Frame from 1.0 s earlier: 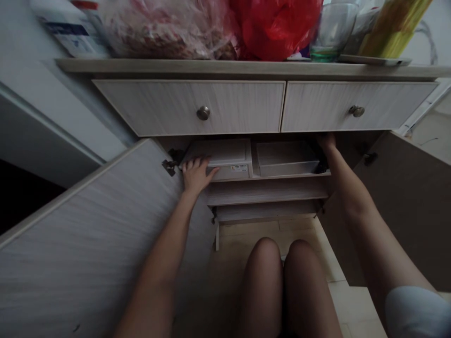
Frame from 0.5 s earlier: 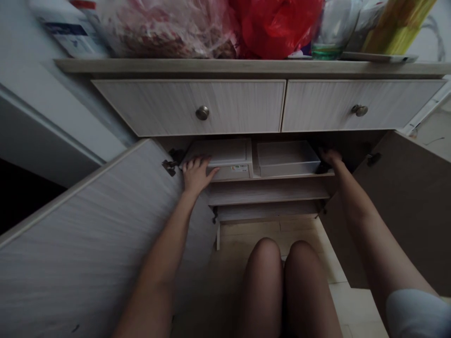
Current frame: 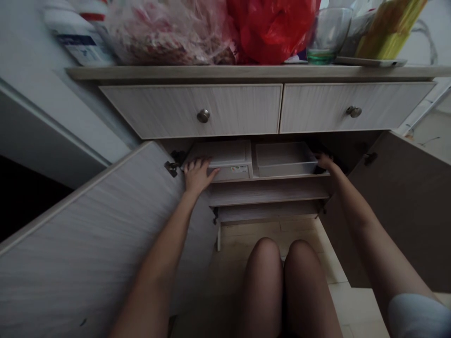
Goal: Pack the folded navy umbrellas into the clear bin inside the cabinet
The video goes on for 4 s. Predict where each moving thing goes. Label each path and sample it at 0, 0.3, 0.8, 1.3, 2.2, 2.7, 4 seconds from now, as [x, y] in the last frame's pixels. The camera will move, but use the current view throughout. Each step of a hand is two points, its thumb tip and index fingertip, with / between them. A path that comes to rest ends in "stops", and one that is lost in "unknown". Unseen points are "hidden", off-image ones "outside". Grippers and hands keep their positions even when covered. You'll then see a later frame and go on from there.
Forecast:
left cabinet door: [116, 255] [116, 255] [116, 255] [116, 255] [116, 255] [162, 235] [226, 183]
right cabinet door: [398, 216] [398, 216] [398, 216] [398, 216] [398, 216] [385, 213] [319, 178]

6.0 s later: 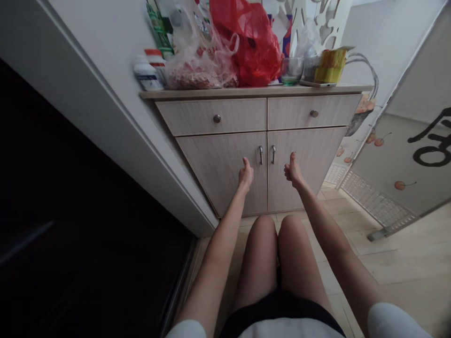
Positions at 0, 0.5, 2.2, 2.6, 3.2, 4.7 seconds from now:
left cabinet door: [228, 173] [228, 173] [177, 209] [167, 211] [156, 212] [156, 212]
right cabinet door: [303, 167] [303, 167] [361, 189] [369, 188] [371, 185] [371, 185]
clear plastic bin: [272, 153] [272, 153] [272, 153] [272, 153] [272, 153] [276, 185]
left hand: [244, 156]/[250, 176] [252, 156]/[257, 170] [152, 238]/[157, 241] [120, 255]/[147, 235] [236, 175]/[236, 172] [248, 204]/[253, 205]

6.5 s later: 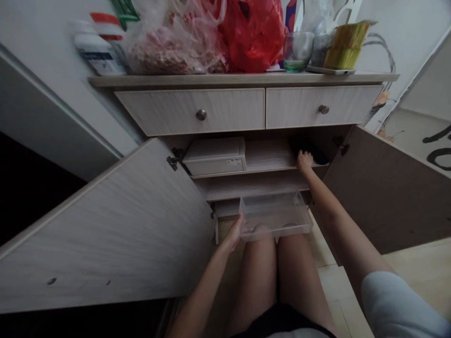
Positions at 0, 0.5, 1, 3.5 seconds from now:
folded navy plaid umbrella: [297, 150] [295, 152] [278, 200] [272, 203]
folded navy plaid umbrella: [309, 152] [309, 152] [309, 152] [276, 214]
right hand: [300, 159]/[301, 154] [298, 158]/[305, 154] [297, 202]/[291, 193] [297, 214]/[287, 205]

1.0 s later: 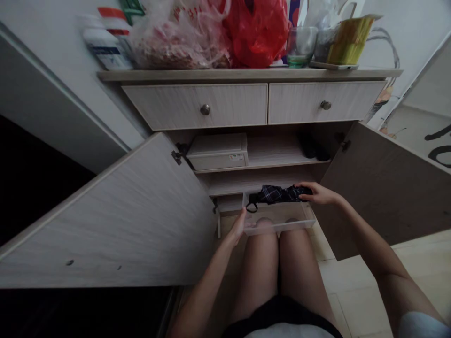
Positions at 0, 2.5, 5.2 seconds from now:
folded navy plaid umbrella: [309, 147] [277, 208] [274, 208]
folded navy umbrella: [320, 150] [320, 150] [278, 217]
right hand: [298, 197]/[292, 188] [297, 208]/[287, 199] [297, 217]/[288, 208]

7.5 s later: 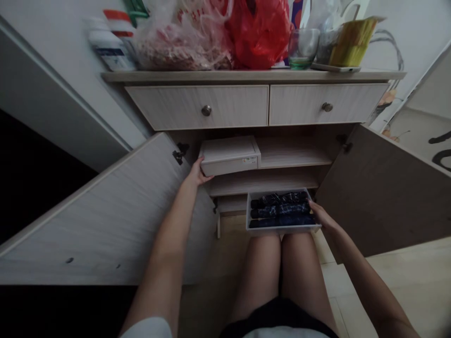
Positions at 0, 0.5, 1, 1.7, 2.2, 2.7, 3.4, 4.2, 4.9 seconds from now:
clear plastic bin: [282, 210] [305, 208] [315, 191] [304, 194] [307, 195] hidden hidden hidden hidden
white plastic drawer case: [230, 155] [225, 171] [237, 186] [250, 192] [264, 193] [268, 192] [270, 164] [267, 155] [267, 149]
folded navy plaid umbrella: [280, 199] [303, 195] [314, 178] [305, 181] hidden hidden hidden hidden hidden
folded navy plaid umbrella: [281, 210] [304, 206] [315, 189] [306, 193] hidden hidden hidden hidden hidden
folded navy umbrella: [283, 222] [305, 219] [316, 200] [309, 205] hidden hidden hidden hidden hidden
left hand: [204, 157]/[208, 159] [190, 178]/[198, 178] [196, 195]/[204, 192] [213, 201]/[219, 199] [226, 202]/[232, 201] [230, 201]/[237, 200] [252, 179]/[246, 176] [252, 167]/[248, 158] [255, 163]/[256, 153]
right hand: [306, 201]/[301, 202] [334, 202]/[327, 203] [346, 185]/[336, 188] [323, 185]/[317, 186] [305, 184]/[299, 186] [308, 198]/[298, 187] [294, 167]/[292, 163] [286, 160]/[288, 153] [281, 156]/[277, 151]

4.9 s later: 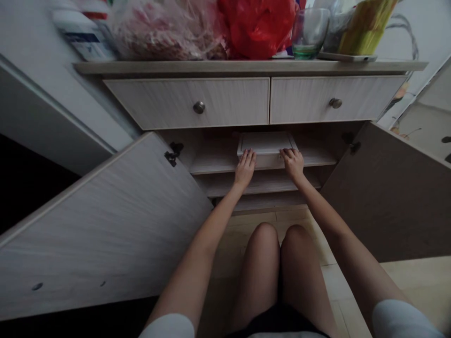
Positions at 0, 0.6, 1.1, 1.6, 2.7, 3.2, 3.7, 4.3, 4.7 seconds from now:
left cabinet door: [120, 235] [120, 235] [120, 235] [120, 235] [120, 235] [157, 216] [180, 205] [219, 186] [223, 177]
right cabinet door: [391, 195] [391, 195] [391, 195] [391, 195] [391, 195] hidden hidden [328, 179] [316, 174]
left hand: [255, 164]/[256, 153] [255, 156]/[257, 144] [256, 153]/[256, 141] [256, 149]/[256, 138] [203, 199]/[190, 180] unknown
right hand: [283, 156]/[278, 151] [281, 152]/[279, 141] [280, 148]/[278, 137] [278, 147]/[277, 136] unknown

